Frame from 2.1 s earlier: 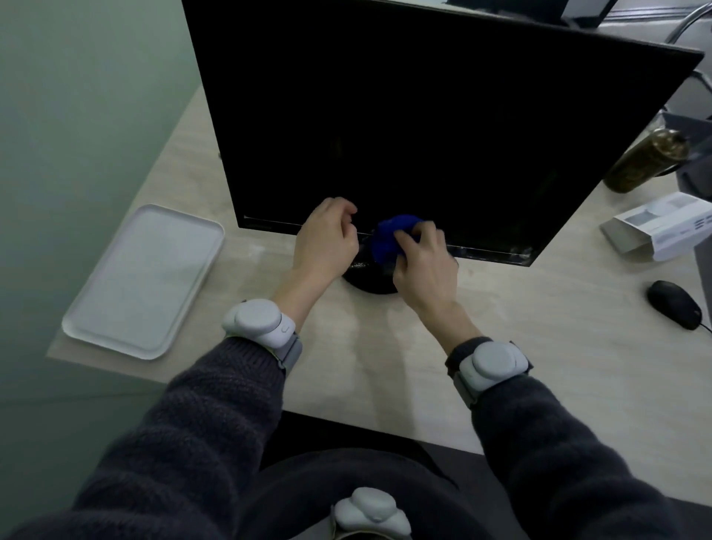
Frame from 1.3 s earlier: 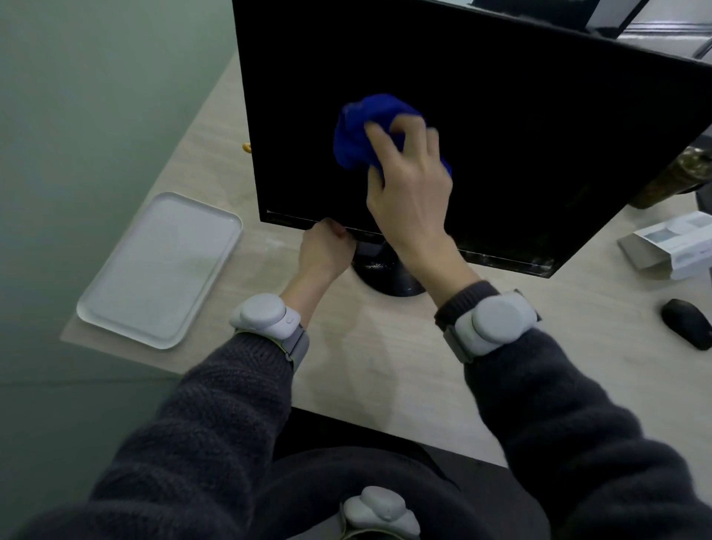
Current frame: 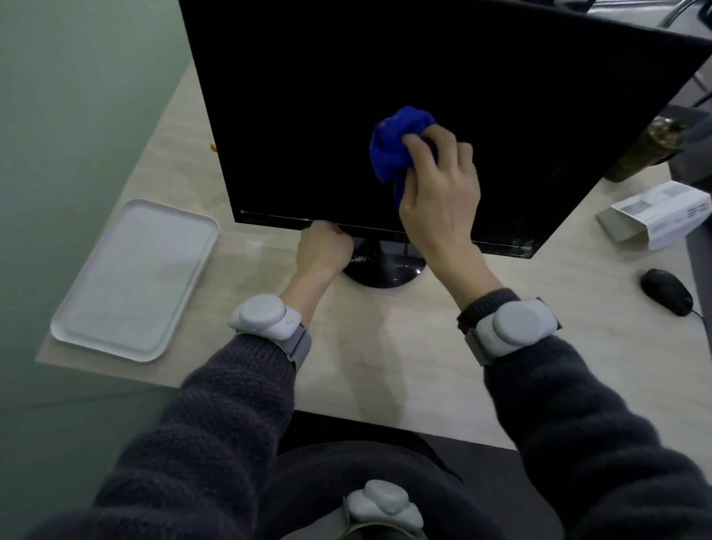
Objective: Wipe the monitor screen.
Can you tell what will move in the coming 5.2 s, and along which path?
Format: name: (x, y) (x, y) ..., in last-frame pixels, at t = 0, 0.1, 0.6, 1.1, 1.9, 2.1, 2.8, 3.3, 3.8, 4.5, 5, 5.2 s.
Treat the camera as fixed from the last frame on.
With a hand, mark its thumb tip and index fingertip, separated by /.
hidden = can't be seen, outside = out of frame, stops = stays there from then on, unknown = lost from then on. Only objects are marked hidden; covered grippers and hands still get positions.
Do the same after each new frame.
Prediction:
blue cleaning cloth: (399, 143) (395, 167) (409, 225) (458, 220) (567, 168) (512, 224) (580, 156) (513, 257) (520, 239) (480, 247) (516, 245) (499, 250)
left hand: (347, 239)/(347, 246) (347, 242)/(354, 251) (356, 249)/(364, 259) (399, 246)/(404, 258) (448, 249)/(453, 259) (448, 248)/(452, 259) (483, 236)/(476, 244) (479, 239)/(483, 235) (471, 236)/(473, 233) (430, 247)/(436, 240) (418, 243)/(425, 237) (420, 245)/(428, 239)
right hand: (416, 165)/(413, 141) (407, 189)/(403, 163) (429, 231)/(428, 213) (479, 233)/(476, 211) (582, 189)/(578, 166) (519, 240)/(518, 222) (602, 174)/(599, 149) (532, 265)/(526, 250) (534, 252)/(532, 233) (483, 265)/(489, 240) (526, 262)/(539, 236) (505, 262)/(511, 243)

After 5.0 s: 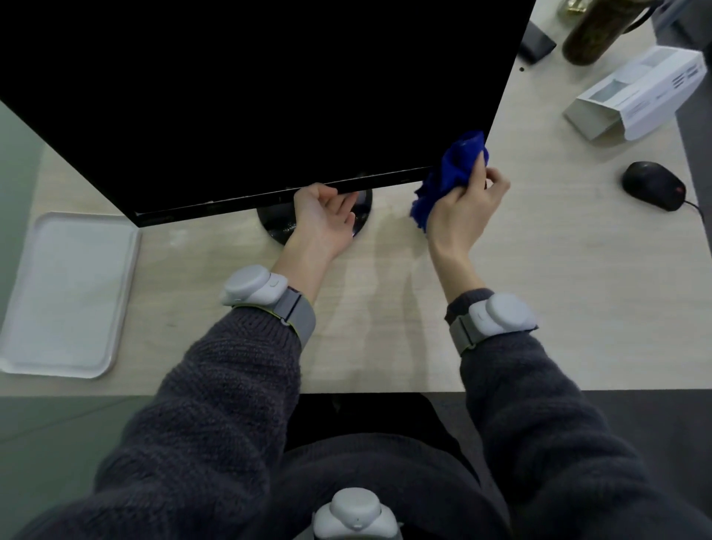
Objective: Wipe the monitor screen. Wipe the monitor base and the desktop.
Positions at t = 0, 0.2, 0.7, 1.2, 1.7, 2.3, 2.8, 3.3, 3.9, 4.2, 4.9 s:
blue cleaning cloth: (451, 173) (433, 183) (368, 192) (278, 206) (210, 216) (140, 229) (204, 274) (231, 305) (259, 287) (198, 261) (156, 216)
left hand: (338, 196)/(342, 187) (340, 198)/(345, 189) (278, 214)/(281, 198) (202, 223)/(198, 211) (139, 219)/(157, 208) (136, 220)/(149, 214) (149, 236)/(154, 234) (165, 253)/(174, 245) (175, 252)/(181, 240) (127, 230)/(138, 219) (118, 209)/(131, 204)
right hand: (464, 191)/(476, 156) (442, 196)/(447, 172) (368, 213)/(378, 180) (283, 230)/(289, 199) (216, 241)/(219, 208) (153, 250)/(146, 218) (211, 262)/(239, 253) (245, 255)/(223, 251) (239, 299)/(270, 264) (205, 257)/(203, 216) (165, 240)/(155, 208)

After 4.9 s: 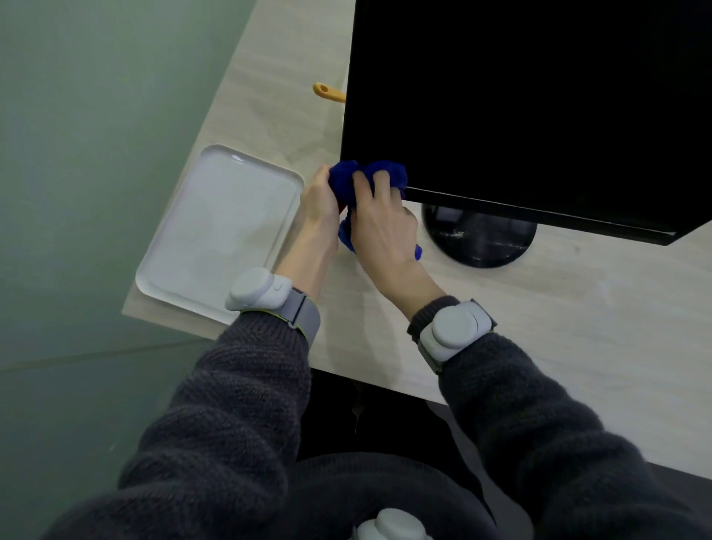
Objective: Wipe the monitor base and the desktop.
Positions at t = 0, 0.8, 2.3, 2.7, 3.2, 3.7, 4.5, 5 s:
blue cleaning cloth: (366, 189) (400, 201) (652, 254) (638, 277) (632, 242) (566, 221) (444, 233) (519, 259)
left hand: (334, 171)/(355, 171) (360, 180)/(387, 173) (544, 215)/(569, 209) (536, 216)/(553, 207) (530, 213)/(547, 206) (527, 217)/(553, 213) (411, 216)/(423, 208) (374, 193)/(391, 183)
right hand: (365, 215)/(367, 181) (402, 221)/(405, 188) (661, 268)/(678, 236) (660, 271)/(658, 267) (635, 248)/(646, 230) (564, 240)/(571, 218) (450, 239)/(450, 216) (515, 254)/(537, 241)

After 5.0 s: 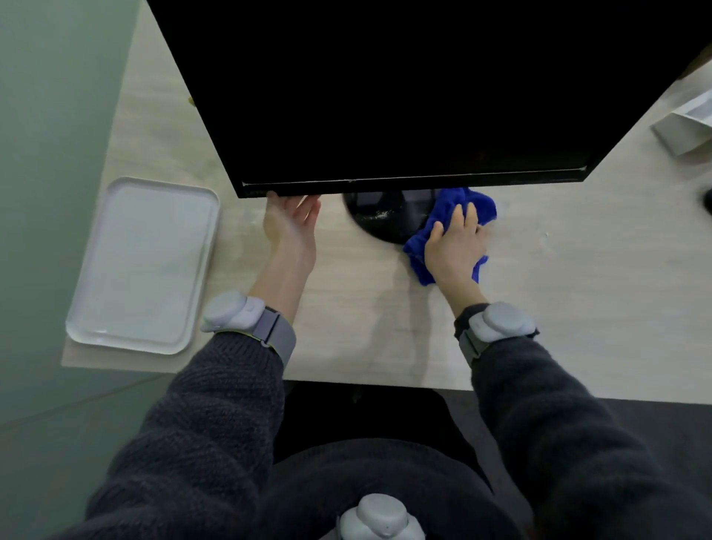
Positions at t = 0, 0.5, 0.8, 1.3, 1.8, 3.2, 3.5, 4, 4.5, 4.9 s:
blue cleaning cloth: (448, 226) (372, 230) (339, 239) (353, 203) (295, 244) (366, 257) (431, 252) (496, 226) (576, 254) (543, 257)
left hand: (277, 194)/(296, 180) (277, 189)/(300, 175) (277, 189)/(301, 179) (271, 193)/(280, 178) (273, 196)/(284, 186) (323, 229)/(330, 223) (387, 236)/(399, 224) (456, 234)/(472, 229) (531, 234)/(548, 232) (519, 229)/(536, 223)
right hand: (441, 222)/(463, 204) (358, 231)/(368, 202) (326, 239)/(323, 222) (376, 177)/(389, 172) (303, 226)/(305, 219) (342, 281)/(339, 256) (436, 263)/(436, 237) (488, 236)/(499, 208) (566, 265)/(582, 245) (563, 257)/(562, 235)

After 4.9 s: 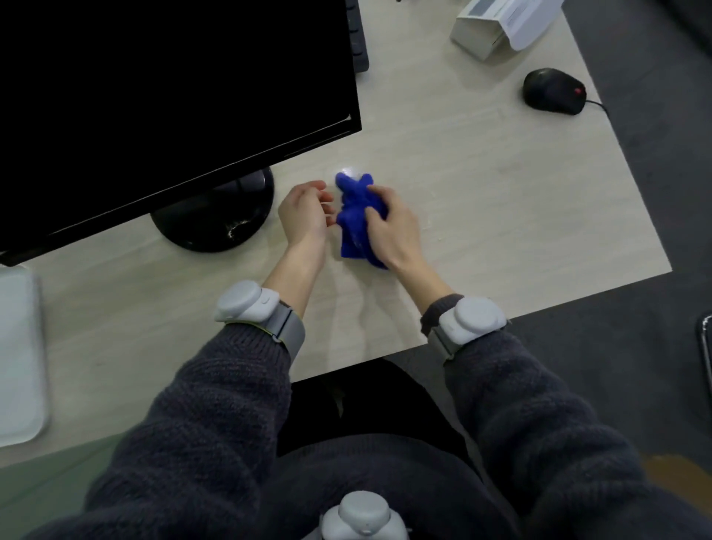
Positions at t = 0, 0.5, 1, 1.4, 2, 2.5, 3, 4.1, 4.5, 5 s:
blue cleaning cloth: (358, 216) (339, 196) (239, 213) (181, 277) (149, 267) (108, 288) (83, 294) outside (38, 298) outside
left hand: (316, 198)/(327, 188) (242, 225)/(249, 210) (154, 269)/(158, 252) (130, 269)/(131, 256) (88, 279)/(88, 268) (16, 302)/(15, 299) outside outside outside outside
right hand: (373, 210)/(370, 187) (331, 207)/(340, 177) (236, 216)/(244, 198) (179, 286)/(188, 269) (147, 277)/(162, 261) (102, 290)/(100, 256) (91, 308)/(80, 265) (21, 283)/outside (37, 297)/(25, 270) outside

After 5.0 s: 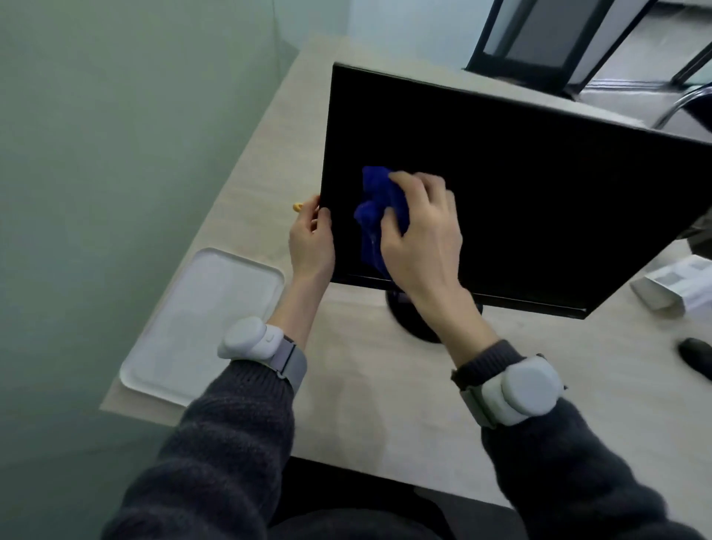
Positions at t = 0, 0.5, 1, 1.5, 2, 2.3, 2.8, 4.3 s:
blue cleaning cloth: (377, 212) (361, 251) (393, 146) (431, 160) (471, 182) (454, 151) (461, 145) (693, 206)
left hand: (323, 211)/(329, 199) (322, 206)/(331, 193) (340, 140)/(329, 115) (396, 65)/(408, 58) (420, 57)/(430, 64) (430, 46)/(445, 74) (430, 53)/(445, 80) (692, 147)/(668, 130)
right hand: (390, 207)/(396, 173) (377, 271)/(365, 249) (404, 168)/(411, 130) (441, 163)/(462, 137) (506, 171)/(511, 146) (485, 157)/(496, 144) (423, 184)/(471, 159) (696, 210)/outside

